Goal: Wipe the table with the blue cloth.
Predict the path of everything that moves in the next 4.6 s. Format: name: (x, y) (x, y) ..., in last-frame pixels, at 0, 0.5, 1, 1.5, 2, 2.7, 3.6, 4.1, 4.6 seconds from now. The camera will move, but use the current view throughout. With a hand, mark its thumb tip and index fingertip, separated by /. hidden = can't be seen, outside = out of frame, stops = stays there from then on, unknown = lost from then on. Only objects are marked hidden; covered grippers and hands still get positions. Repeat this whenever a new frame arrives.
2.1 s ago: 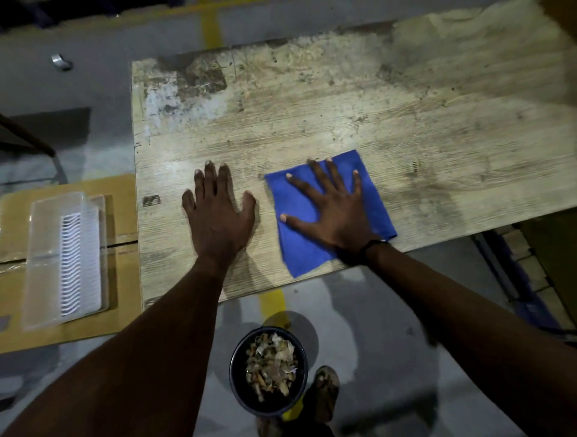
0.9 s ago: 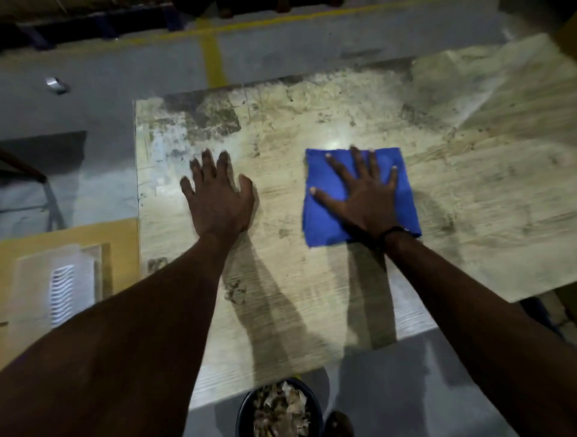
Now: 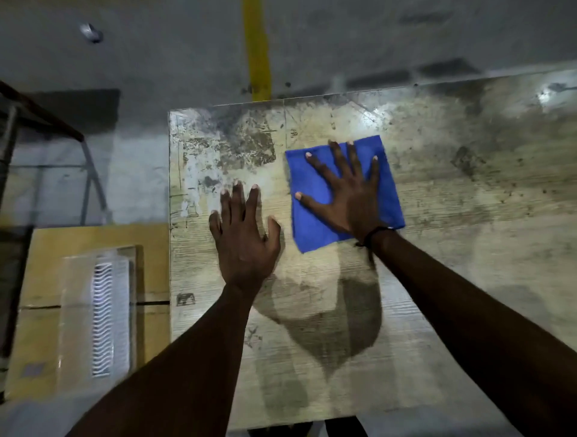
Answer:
blue cloth: (343, 192) (332, 165) (315, 135) (301, 144) (334, 173) (352, 158) (368, 210) (371, 236) (396, 305)
right hand: (302, 193)/(317, 154) (293, 170)/(303, 133) (277, 140)/(285, 106) (266, 150)/(270, 117) (296, 177)/(303, 140) (309, 159)/(325, 121) (320, 215)/(337, 169) (324, 239)/(342, 192) (345, 307)/(360, 256)

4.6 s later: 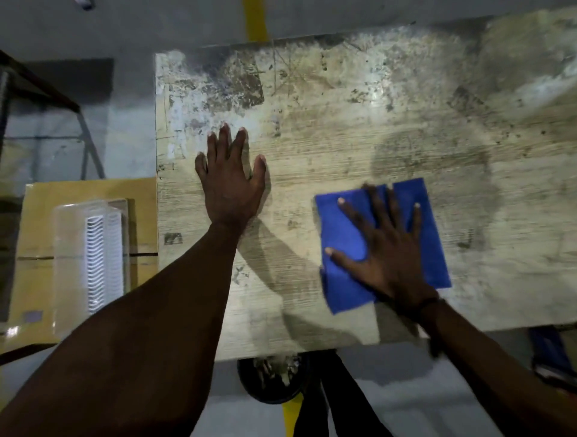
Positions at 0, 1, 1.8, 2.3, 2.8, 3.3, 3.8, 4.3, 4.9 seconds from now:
blue cloth: (381, 244) (405, 309) (496, 266) (530, 224) (483, 189) (475, 188) (453, 169) (426, 134) (418, 99)
left hand: (258, 155)/(238, 130) (279, 269)/(258, 237) (355, 222)/(336, 189) (358, 219)/(340, 188) (358, 219)/(340, 189) (356, 215)/(339, 182) (340, 122)/(321, 95) (339, 121)/(322, 92) (339, 118)/(323, 87)
right hand: (330, 248)/(347, 198) (354, 304)/(375, 257) (448, 250)/(484, 213) (484, 208)/(519, 173) (440, 182)/(462, 143) (429, 185)/(446, 145) (407, 166)/(425, 124) (383, 134)/(399, 92) (375, 97)/(394, 58)

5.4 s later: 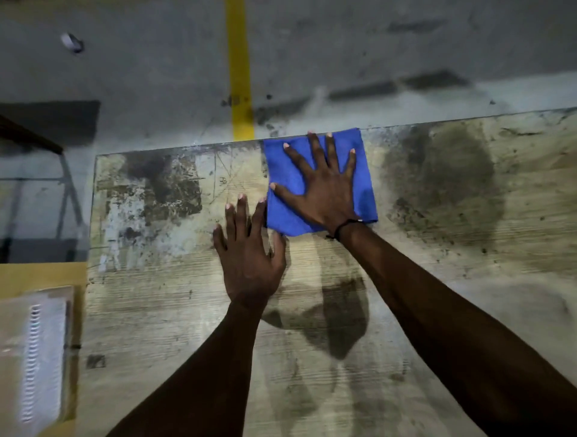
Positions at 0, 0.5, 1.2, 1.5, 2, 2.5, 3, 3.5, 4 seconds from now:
blue cloth: (318, 182) (314, 170) (340, 199) (364, 178) (368, 166) (368, 166) (373, 178) (383, 196) (394, 228)
right hand: (277, 187)/(292, 148) (273, 172)/(291, 136) (300, 202)/(311, 163) (324, 168)/(348, 135) (327, 156)/(350, 125) (327, 157)/(351, 123) (332, 166)/(358, 134) (338, 192)/(358, 154) (349, 222)/(373, 183)

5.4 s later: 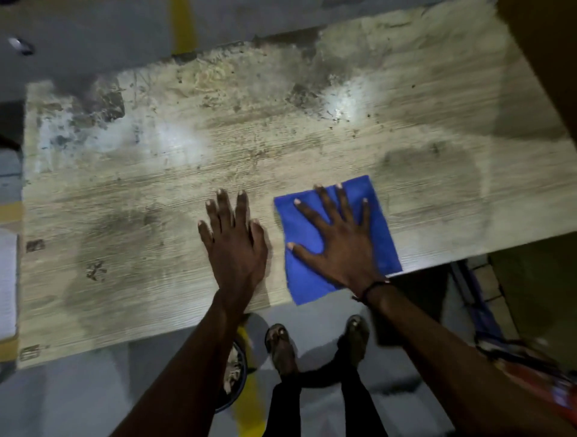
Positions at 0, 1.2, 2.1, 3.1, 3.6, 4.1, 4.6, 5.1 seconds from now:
blue cloth: (335, 239) (382, 179) (347, 134) (330, 82) (345, 60) (350, 48) (348, 47) (353, 67)
left hand: (251, 223)/(237, 194) (294, 199)/(279, 169) (265, 121)/(248, 97) stops
right hand: (295, 242)/(305, 200) (342, 185)/(347, 146) (309, 139)/(319, 102) (292, 82)/(309, 49) (309, 53)/(331, 26) (317, 32)/(342, 16) (313, 36)/(332, 15) (316, 63)/(333, 36)

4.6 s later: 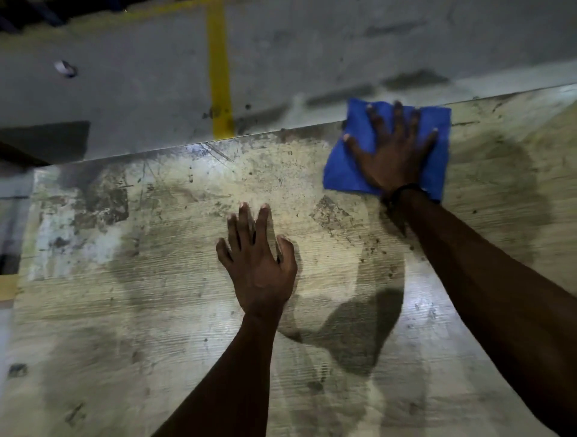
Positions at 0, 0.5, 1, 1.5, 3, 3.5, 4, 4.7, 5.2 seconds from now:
blue cloth: (389, 150) (394, 179) (390, 223) (400, 286) (507, 417) (532, 419) (528, 368) (559, 298) (522, 237)
left hand: (278, 239)/(260, 207) (280, 240)/(261, 207) (279, 239)/(262, 207) (279, 239)/(260, 209) (385, 340)/(360, 301) (403, 348)/(376, 311) (404, 347)/(376, 309) (386, 233)/(359, 203) (388, 232)/(362, 201)
right hand: (348, 138)/(374, 108) (348, 172)/(372, 135) (341, 221)/(361, 178) (347, 279)/(368, 232) (444, 406)/(459, 350) (473, 418)/(480, 361) (473, 368)/(483, 314) (496, 289)/(515, 243) (465, 231)/(484, 187)

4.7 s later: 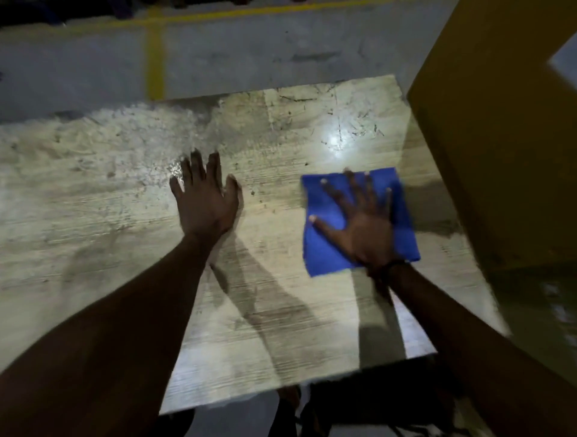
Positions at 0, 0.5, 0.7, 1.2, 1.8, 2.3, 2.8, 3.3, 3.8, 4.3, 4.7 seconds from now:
blue cloth: (359, 221) (338, 178) (352, 149) (344, 122) (312, 114) (321, 105) (310, 105) (314, 126) (318, 187) (307, 252) (303, 255)
right hand: (314, 218)/(328, 181) (296, 176)/(311, 142) (316, 139)/(340, 114) (310, 110)/(334, 88) (278, 103)/(300, 81) (290, 90)/(311, 74) (279, 92)/(298, 74) (280, 119)/(296, 93) (277, 187)/(293, 151) (263, 257)/(277, 213) (260, 255)/(277, 212)

